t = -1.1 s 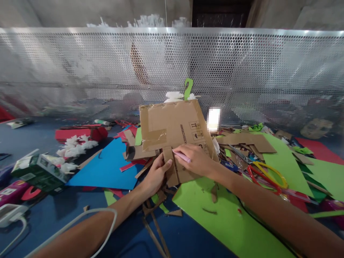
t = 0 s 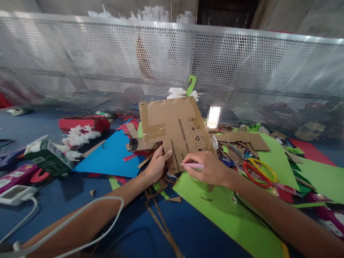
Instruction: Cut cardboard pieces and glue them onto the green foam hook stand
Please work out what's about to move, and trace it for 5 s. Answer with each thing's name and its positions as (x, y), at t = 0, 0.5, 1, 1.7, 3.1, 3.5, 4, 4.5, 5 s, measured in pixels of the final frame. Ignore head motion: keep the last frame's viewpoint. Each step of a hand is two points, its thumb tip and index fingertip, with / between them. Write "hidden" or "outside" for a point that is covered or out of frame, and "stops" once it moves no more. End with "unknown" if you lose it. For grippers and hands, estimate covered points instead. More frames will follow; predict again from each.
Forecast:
large printed cardboard sheet: (176, 130) (177, 130) (178, 131) (179, 131) (206, 120) (198, 119) (153, 104) (143, 109) (140, 105)
pink pen: (193, 166) (186, 164) (183, 139) (179, 129) (252, 139) (249, 138) (238, 122) hidden hidden
small cardboard strip: (170, 156) (170, 157) (172, 159) (172, 159) (165, 162) (168, 165) stops
left hand: (176, 150)/(174, 144) (176, 151)/(174, 144) (178, 153)/(176, 144) (178, 152)/(176, 144) (175, 149)/(172, 142) (174, 148)/(177, 145) (165, 139)/(165, 136) (163, 137)/(162, 135) (168, 139)/(165, 135)
right hand: (186, 171)/(183, 172) (184, 169)/(183, 171) (177, 140)/(176, 142) (171, 134)/(172, 139) (235, 138)/(245, 138) (232, 137)/(243, 137) (227, 132)/(227, 133) (242, 156)/(239, 153) (251, 167)/(248, 159)

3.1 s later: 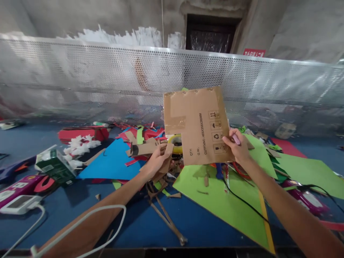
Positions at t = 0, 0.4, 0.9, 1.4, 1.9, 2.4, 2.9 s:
large printed cardboard sheet: (198, 125) (192, 124) (153, 113) (144, 118) (142, 114) (144, 120) (145, 113)
pink pen: (236, 138) (233, 138) (225, 125) hidden hidden hidden hidden
red-handled scissors: (237, 163) (237, 163) (237, 163) (237, 163) (240, 163) (232, 154) (208, 145)
left hand: (173, 152)/(170, 146) (172, 150)/(174, 148) (164, 142)/(163, 140) (162, 141)/(161, 139) (166, 143)/(164, 139) (172, 141)/(167, 139) (173, 136)/(168, 138)
right hand: (222, 138)/(231, 138) (220, 138)/(229, 138) (216, 134)/(217, 135) (231, 154)/(228, 152) (239, 164)/(236, 157) (225, 157)/(223, 150) (203, 152)/(201, 149)

